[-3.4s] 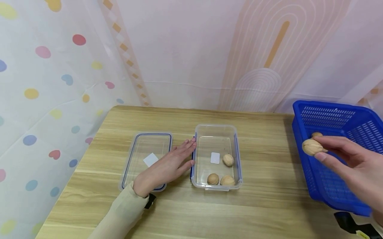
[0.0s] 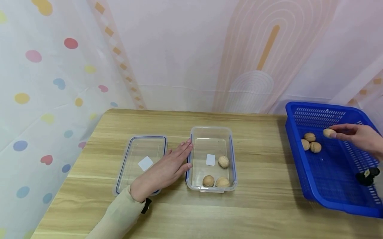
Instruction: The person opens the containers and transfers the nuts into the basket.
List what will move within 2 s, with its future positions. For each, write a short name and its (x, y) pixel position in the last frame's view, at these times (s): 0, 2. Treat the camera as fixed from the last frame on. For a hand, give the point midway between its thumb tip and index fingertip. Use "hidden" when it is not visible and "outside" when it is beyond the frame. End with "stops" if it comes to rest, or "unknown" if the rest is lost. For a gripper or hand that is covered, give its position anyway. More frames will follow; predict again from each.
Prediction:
light brown walnut: (329, 133) (322, 142)

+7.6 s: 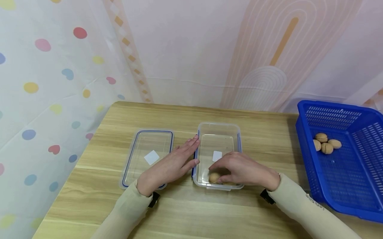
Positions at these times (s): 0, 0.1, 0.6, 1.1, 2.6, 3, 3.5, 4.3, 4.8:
brown walnut: (214, 178) (214, 178) (214, 178) (213, 172) (228, 163) (237, 163) (250, 161) (278, 161) (308, 161)
right hand: (204, 176) (204, 176) (204, 177) (203, 172) (221, 162) (229, 160) (243, 159) (271, 159) (302, 158)

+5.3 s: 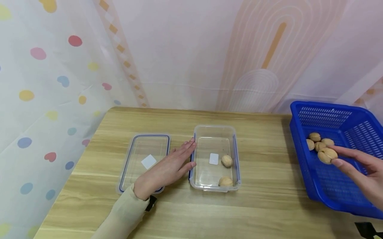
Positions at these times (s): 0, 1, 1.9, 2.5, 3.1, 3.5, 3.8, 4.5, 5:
brown walnut: (327, 156) (332, 160) (323, 171) (323, 173) (323, 176) stops
right hand: (320, 150) (322, 155) (315, 167) (313, 169) (313, 166) (322, 156) (324, 151) (306, 150) (277, 153)

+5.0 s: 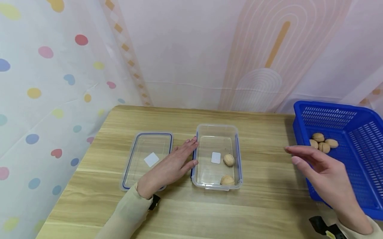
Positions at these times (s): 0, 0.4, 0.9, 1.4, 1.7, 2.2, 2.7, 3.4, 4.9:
pale walnut: (229, 160) (229, 160) (229, 160) (229, 160) (229, 160) (229, 160) (228, 159) (224, 160) (239, 158)
right hand: (280, 152) (255, 152) (234, 152) (223, 152) (218, 154) (216, 157) (221, 161) (213, 160) (230, 157)

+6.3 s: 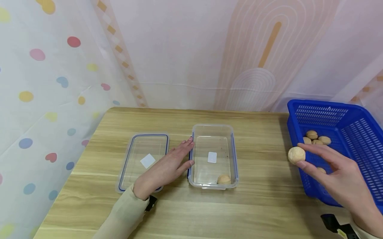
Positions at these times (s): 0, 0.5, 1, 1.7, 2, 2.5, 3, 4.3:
pale walnut: (296, 155) (324, 156) (334, 157) (339, 158) (340, 159) (337, 163) (335, 168) (331, 172)
right hand: (288, 152) (317, 151) (328, 150) (330, 152) (332, 154) (327, 159) (325, 165) (321, 154)

